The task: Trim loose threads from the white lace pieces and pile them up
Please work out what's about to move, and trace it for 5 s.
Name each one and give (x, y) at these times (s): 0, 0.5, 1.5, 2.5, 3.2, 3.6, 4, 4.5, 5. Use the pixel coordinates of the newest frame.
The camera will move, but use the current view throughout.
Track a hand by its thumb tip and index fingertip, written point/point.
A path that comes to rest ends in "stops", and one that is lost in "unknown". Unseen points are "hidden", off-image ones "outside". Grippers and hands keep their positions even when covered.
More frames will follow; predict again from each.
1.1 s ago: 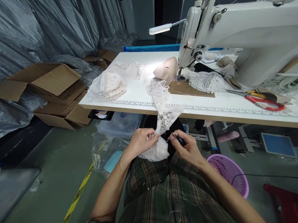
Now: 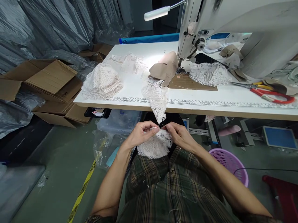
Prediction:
blue thread snips: (163, 126) (160, 129) (180, 124) (175, 128) (170, 138) (171, 119) (176, 118) (174, 131) (177, 128)
small stack of white lace pieces: (152, 151) (152, 151) (151, 146) (155, 150) (151, 154) (156, 155) stops
white lace piece: (156, 141) (154, 143) (170, 137) (161, 142) (152, 151) hidden hidden hidden hidden
white lace piece: (157, 102) (157, 102) (157, 102) (157, 102) (157, 102) (156, 100) (158, 108) (159, 128) (161, 142)
left hand: (160, 130)/(158, 133) (158, 131)/(156, 134) (151, 135)/(151, 129) (162, 143)/(162, 144) (155, 144)/(153, 135) (156, 114)/(154, 109) (150, 115)/(151, 116) (158, 142)/(152, 140) (158, 132)/(157, 128)
right hand: (165, 128)/(163, 134) (161, 127)/(161, 134) (172, 127)/(172, 130) (166, 130)/(164, 129) (162, 139)/(161, 138) (163, 115)/(163, 125) (166, 117)/(165, 123) (168, 129)/(169, 123) (167, 129)/(167, 134)

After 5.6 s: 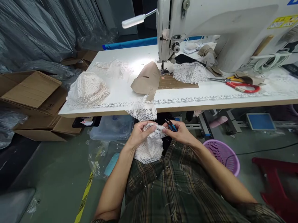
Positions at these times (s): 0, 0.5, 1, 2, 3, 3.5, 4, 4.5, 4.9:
blue thread snips: (171, 126) (156, 124) (161, 123) (171, 122) (171, 126) (170, 128) (175, 120) (164, 133) (163, 133)
small stack of white lace pieces: (149, 152) (149, 152) (149, 152) (149, 152) (149, 152) (149, 152) (143, 153) (148, 154) (150, 153)
white lace piece: (154, 133) (149, 140) (148, 143) (147, 146) hidden hidden hidden hidden hidden
white lace piece: (143, 111) (143, 111) (143, 111) (162, 132) (146, 143) (157, 140) (163, 129) (151, 148) (151, 148)
left hand: (157, 128)/(157, 126) (155, 128)/(155, 129) (153, 130)/(152, 132) (152, 122)/(154, 121) (153, 127)/(153, 130) (144, 128)/(149, 128) (149, 144)/(150, 138) (155, 142)/(157, 137) (155, 143)/(154, 144)
right hand: (163, 129)/(163, 131) (156, 124)/(158, 132) (154, 127)/(158, 135) (166, 130)/(166, 131) (154, 122)/(159, 129) (163, 134)/(164, 134) (167, 122)/(168, 123) (155, 136)/(155, 136) (155, 136)/(154, 138)

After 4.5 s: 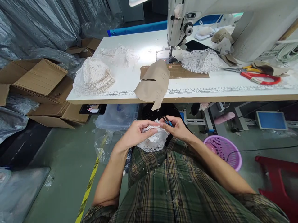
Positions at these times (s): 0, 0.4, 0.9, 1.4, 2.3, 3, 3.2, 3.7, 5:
blue thread snips: (168, 123) (167, 123) (168, 128) (171, 125) (174, 124) (174, 126) (169, 130) (171, 124) (168, 123)
small stack of white lace pieces: (153, 139) (154, 139) (153, 139) (152, 139) (149, 137) (150, 139) (150, 140) (152, 137) (88, 62)
left hand: (159, 131)/(161, 127) (158, 132)/(157, 133) (159, 133)/(155, 132) (154, 128)/(151, 128) (151, 123)/(145, 113) (153, 129)/(148, 117) (151, 128)/(146, 117) (149, 135)/(144, 135) (86, 54)/(78, 46)
right hand: (159, 125)/(158, 126) (159, 126)/(158, 128) (161, 133)/(161, 132) (160, 126)/(163, 130) (162, 127)/(161, 124) (162, 133)/(166, 133) (162, 134)/(166, 134) (166, 123)/(169, 129) (164, 122)/(164, 126)

